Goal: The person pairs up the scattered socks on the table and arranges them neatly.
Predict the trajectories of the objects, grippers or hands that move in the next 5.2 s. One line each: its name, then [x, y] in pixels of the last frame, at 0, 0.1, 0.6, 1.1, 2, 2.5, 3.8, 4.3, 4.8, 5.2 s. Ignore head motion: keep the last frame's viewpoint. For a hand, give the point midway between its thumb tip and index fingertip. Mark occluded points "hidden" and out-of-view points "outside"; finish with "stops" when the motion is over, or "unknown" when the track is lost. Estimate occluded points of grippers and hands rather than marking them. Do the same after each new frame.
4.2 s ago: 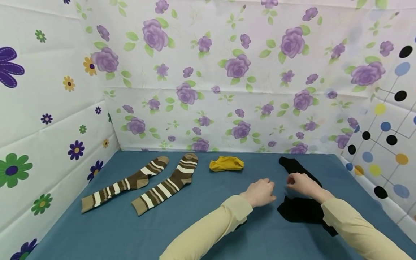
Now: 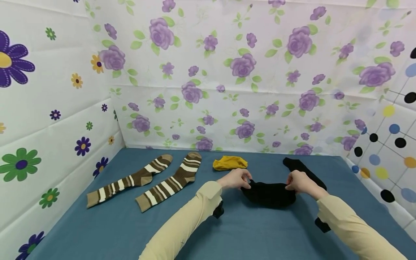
black ankle sock: [269, 195] [267, 194] [255, 191] [241, 187] [230, 186] [229, 187] [234, 186] stops
left hand: [247, 182] [245, 181] [234, 178] [223, 175] [213, 176] [211, 180] [222, 174] [235, 176] [248, 179] [258, 181]
right hand: [282, 186] [280, 185] [268, 182] [255, 178] [247, 177] [247, 181] [263, 179] [281, 179] [293, 179] [300, 176]

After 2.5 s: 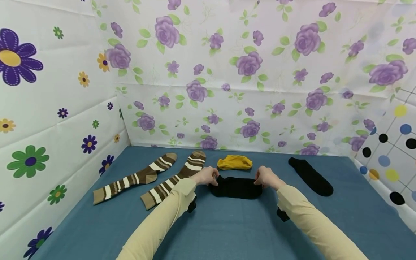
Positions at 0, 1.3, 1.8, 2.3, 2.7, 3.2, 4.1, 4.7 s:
left hand: [216, 180] [226, 174] [240, 175] [253, 179] [263, 181] [271, 184] [275, 188] [279, 187]
right hand: [252, 181] [268, 179] [286, 179] [298, 179] [306, 177] [310, 181] unknown

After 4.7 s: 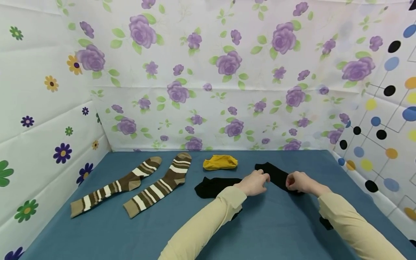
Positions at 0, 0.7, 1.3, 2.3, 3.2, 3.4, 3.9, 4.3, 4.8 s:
left hand: [264, 184] [267, 181] [269, 181] [268, 185] [255, 176] [255, 175] [258, 174] [257, 175] [257, 171]
right hand: [282, 186] [285, 179] [285, 181] [286, 180] [299, 183] [298, 185] [297, 184] [296, 181] [294, 180]

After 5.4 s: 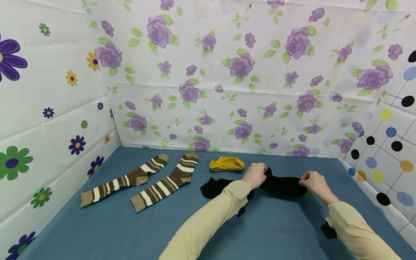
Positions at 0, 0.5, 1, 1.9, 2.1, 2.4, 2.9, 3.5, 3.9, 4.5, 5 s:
black ankle sock: [281, 186] [274, 184] [269, 182] [254, 180] [249, 180] [242, 181] [234, 182] [229, 184] [228, 186] stops
left hand: [262, 171] [255, 170] [250, 169] [233, 169] [229, 170] [222, 171] [215, 173] [211, 176] [210, 178] [207, 177] [215, 183]
right hand: [296, 182] [290, 179] [284, 176] [269, 173] [264, 173] [257, 174] [251, 174] [247, 176] [246, 178] [247, 180] [235, 185]

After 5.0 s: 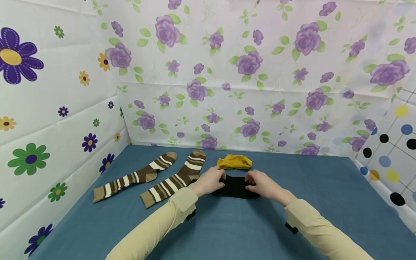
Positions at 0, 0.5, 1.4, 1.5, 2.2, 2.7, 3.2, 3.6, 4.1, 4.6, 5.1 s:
left hand: [222, 181] [222, 190] [222, 185] [222, 184] [221, 182] [205, 179] [192, 180] [182, 185] [176, 189] [171, 190] [167, 189]
right hand: [243, 183] [243, 192] [243, 188] [244, 186] [243, 185] [242, 182] [233, 178] [219, 176] [199, 178] [193, 178] [192, 180]

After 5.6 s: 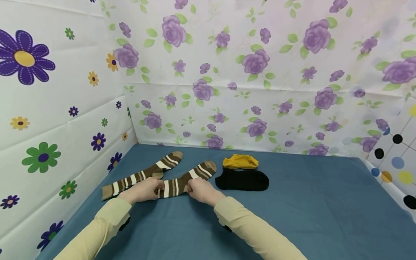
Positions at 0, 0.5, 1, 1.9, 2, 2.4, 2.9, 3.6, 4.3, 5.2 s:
brown and white striped sock: [178, 186] [172, 186] [174, 184] [175, 184] [175, 185] [174, 184] [175, 185] [181, 185] [184, 185] [189, 183]
left hand: [160, 191] [151, 182] [147, 190] [144, 186] [144, 187] [144, 188] [143, 185] [144, 183] [146, 180] [152, 168]
right hand: [188, 190] [201, 175] [205, 166] [208, 169] [209, 169] [207, 168] [206, 160] [203, 165] [202, 159] [209, 151]

